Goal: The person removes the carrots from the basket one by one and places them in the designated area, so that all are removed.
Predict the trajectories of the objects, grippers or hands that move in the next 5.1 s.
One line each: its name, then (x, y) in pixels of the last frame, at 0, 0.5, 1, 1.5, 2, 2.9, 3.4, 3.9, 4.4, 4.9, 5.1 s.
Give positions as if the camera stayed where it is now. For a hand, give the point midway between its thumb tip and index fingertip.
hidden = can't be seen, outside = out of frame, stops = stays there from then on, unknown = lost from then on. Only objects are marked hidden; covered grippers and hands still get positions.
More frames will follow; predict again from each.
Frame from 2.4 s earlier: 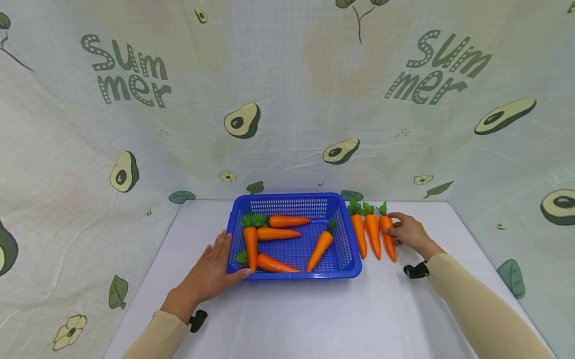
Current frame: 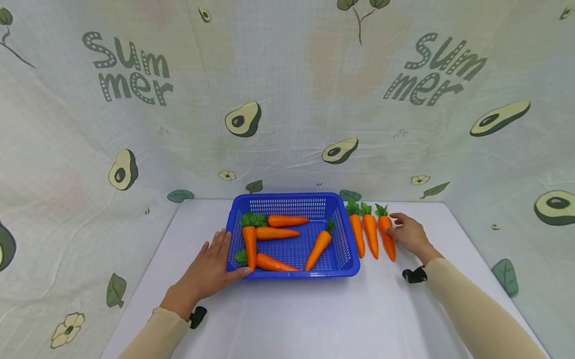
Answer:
orange toy carrot: (250, 245) (250, 245) (250, 245) (250, 246) (250, 249) (293, 218) (311, 214) (322, 215) (343, 218) (355, 216) (364, 212)
right hand: (393, 225) (363, 203) (280, 217) (247, 232) (246, 235) (303, 217) (321, 210) (334, 215) (343, 206) (360, 203) (369, 198)

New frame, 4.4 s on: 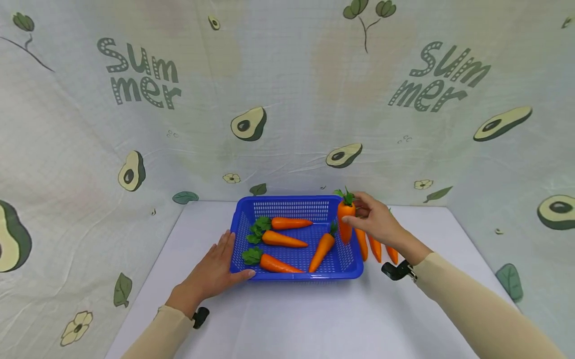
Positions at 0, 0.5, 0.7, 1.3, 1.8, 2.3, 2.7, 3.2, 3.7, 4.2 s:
orange toy carrot: (346, 221) (359, 219) (368, 216) (391, 218) (408, 230) (405, 239) stops
right hand: (347, 209) (364, 207) (373, 202) (396, 204) (413, 219) (409, 229) stops

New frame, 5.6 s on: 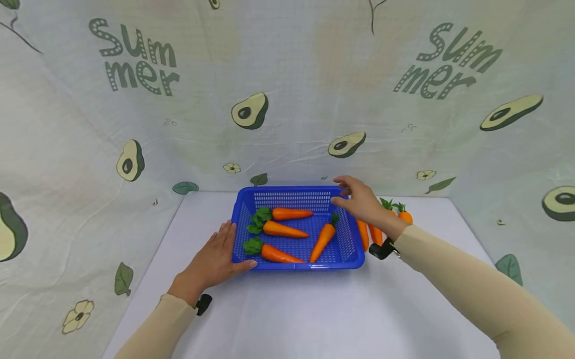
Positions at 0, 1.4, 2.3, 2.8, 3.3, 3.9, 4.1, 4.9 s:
orange toy carrot: (283, 230) (280, 230) (286, 220) (319, 208) (379, 217) (386, 270) (384, 274) (383, 278)
right hand: (336, 191) (271, 230) (280, 213) (320, 197) (380, 204) (386, 258) (384, 262) (382, 267)

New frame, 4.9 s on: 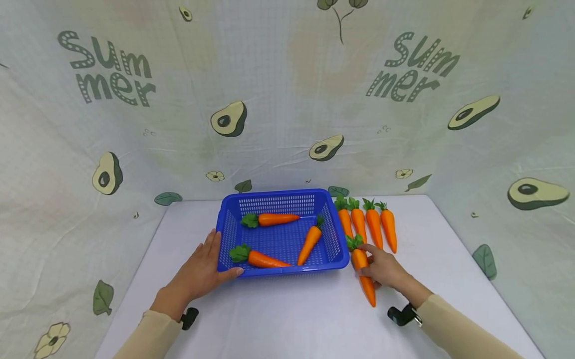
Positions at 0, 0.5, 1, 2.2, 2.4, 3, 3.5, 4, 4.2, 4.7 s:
orange toy carrot: (266, 261) (266, 261) (266, 261) (266, 261) (266, 261) (266, 261) (266, 261) (267, 261) (268, 260) (270, 244)
right hand: (363, 264) (362, 262) (362, 261) (349, 216) (325, 211) (264, 233) (255, 252) (253, 263) (253, 265) (257, 243)

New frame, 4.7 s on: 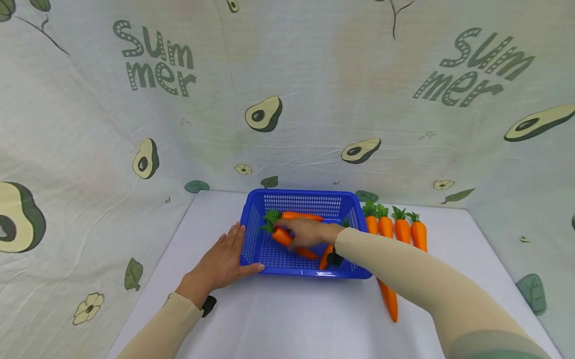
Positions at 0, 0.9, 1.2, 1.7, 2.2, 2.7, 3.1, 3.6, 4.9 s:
orange toy carrot: (293, 243) (329, 216) (355, 215) (401, 227) (425, 259) (421, 285) (419, 292) stops
right hand: (280, 241) (325, 204) (354, 200) (401, 212) (423, 244) (416, 270) (414, 279) stops

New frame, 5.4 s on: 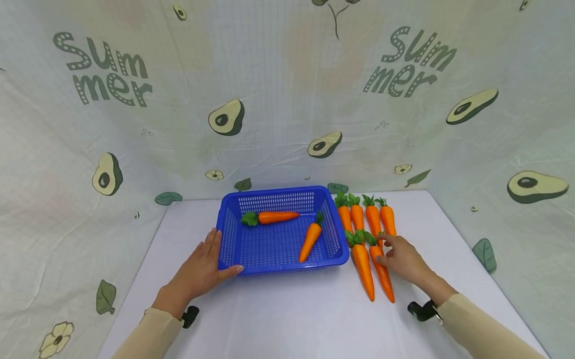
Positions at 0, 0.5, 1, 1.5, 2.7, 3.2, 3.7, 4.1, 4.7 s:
orange toy carrot: (277, 217) (277, 217) (277, 217) (270, 218) (274, 215) (280, 212) (300, 203) (327, 203) (373, 217)
right hand: (381, 251) (338, 201) (274, 210) (266, 216) (264, 214) (271, 204) (296, 192) (323, 191) (373, 205)

